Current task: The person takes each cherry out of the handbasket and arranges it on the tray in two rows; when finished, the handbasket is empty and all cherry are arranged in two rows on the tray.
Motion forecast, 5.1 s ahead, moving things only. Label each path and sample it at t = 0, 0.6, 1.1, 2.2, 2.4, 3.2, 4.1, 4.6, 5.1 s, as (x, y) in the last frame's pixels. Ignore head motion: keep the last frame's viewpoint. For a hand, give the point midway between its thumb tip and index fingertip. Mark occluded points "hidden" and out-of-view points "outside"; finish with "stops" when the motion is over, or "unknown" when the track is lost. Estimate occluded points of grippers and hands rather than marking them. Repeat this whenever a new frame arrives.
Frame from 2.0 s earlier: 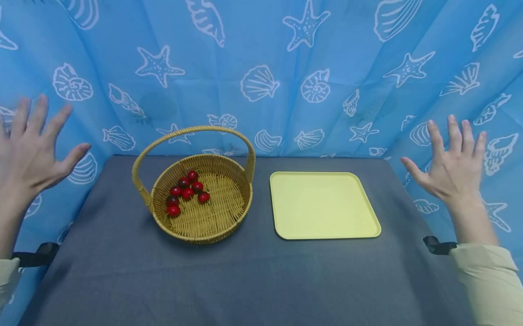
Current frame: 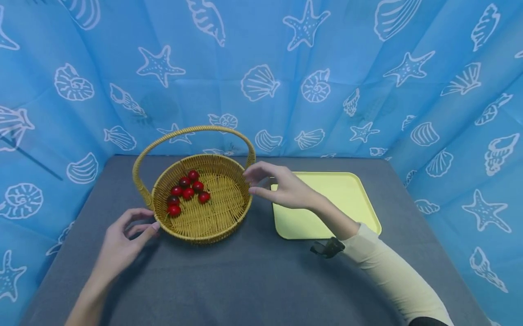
right hand: (252, 185) (203, 178) (196, 186) (205, 197) (205, 199) (204, 198) (198, 195) (198, 197) (214, 201)

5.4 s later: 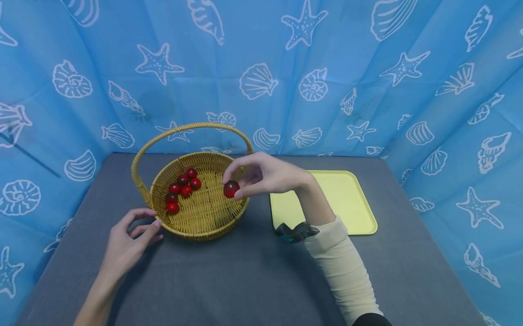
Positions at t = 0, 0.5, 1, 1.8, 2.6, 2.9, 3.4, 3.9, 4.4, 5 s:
red cherry: (231, 189) (272, 173) (297, 164) (293, 169) (281, 177) stops
right hand: (236, 191) (276, 176) (299, 166) (296, 170) (284, 179) (283, 180) (283, 181) (286, 179) (287, 166) (264, 174)

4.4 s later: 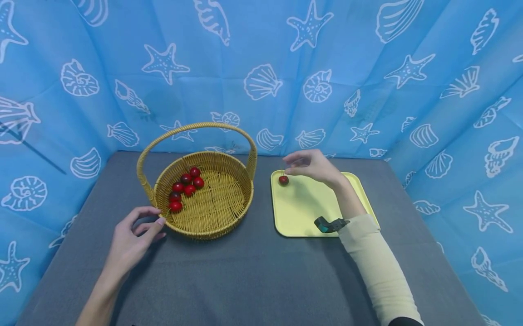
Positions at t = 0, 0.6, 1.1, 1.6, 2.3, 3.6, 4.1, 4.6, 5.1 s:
right hand: (290, 167) (267, 174) (226, 187) (194, 186) (186, 180) (203, 185) (204, 189) (200, 184) (200, 187)

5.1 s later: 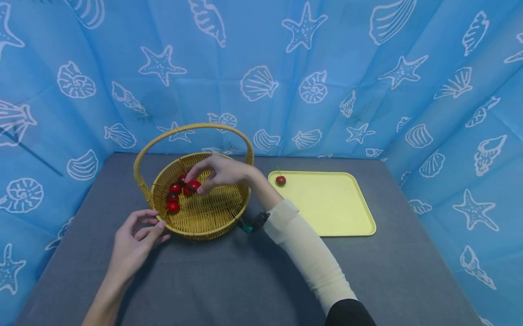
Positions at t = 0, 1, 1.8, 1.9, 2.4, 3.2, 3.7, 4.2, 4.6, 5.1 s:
red cherry: (194, 187) (239, 177) (293, 162) (298, 163) (311, 166) (310, 178) (305, 180) stops
right hand: (197, 188) (240, 182) (294, 167) (300, 166) (313, 169) (313, 180) (307, 183) (306, 181) (310, 179) (312, 173)

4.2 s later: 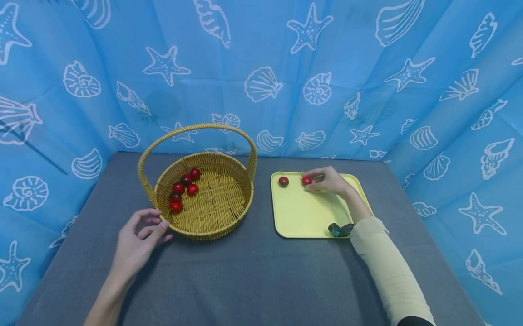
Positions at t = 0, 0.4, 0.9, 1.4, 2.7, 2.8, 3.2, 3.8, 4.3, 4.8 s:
right hand: (309, 182) (313, 180) (315, 174) (307, 169) (235, 182) (226, 182) (201, 181) (190, 176) (194, 183) (196, 190)

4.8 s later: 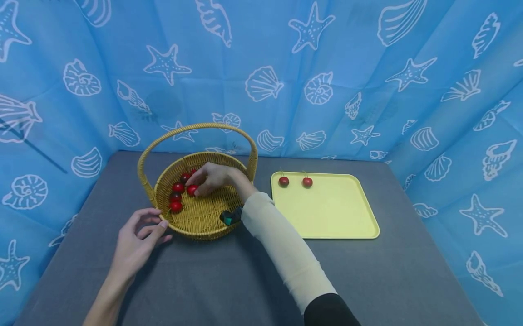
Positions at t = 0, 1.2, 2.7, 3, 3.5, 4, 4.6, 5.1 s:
red cherry: (192, 190) (192, 186) (269, 176) (294, 175) (324, 175) (332, 171) (335, 174) (333, 180)
right hand: (196, 190) (195, 186) (274, 176) (298, 175) (325, 176) (335, 173) (338, 176) (335, 181)

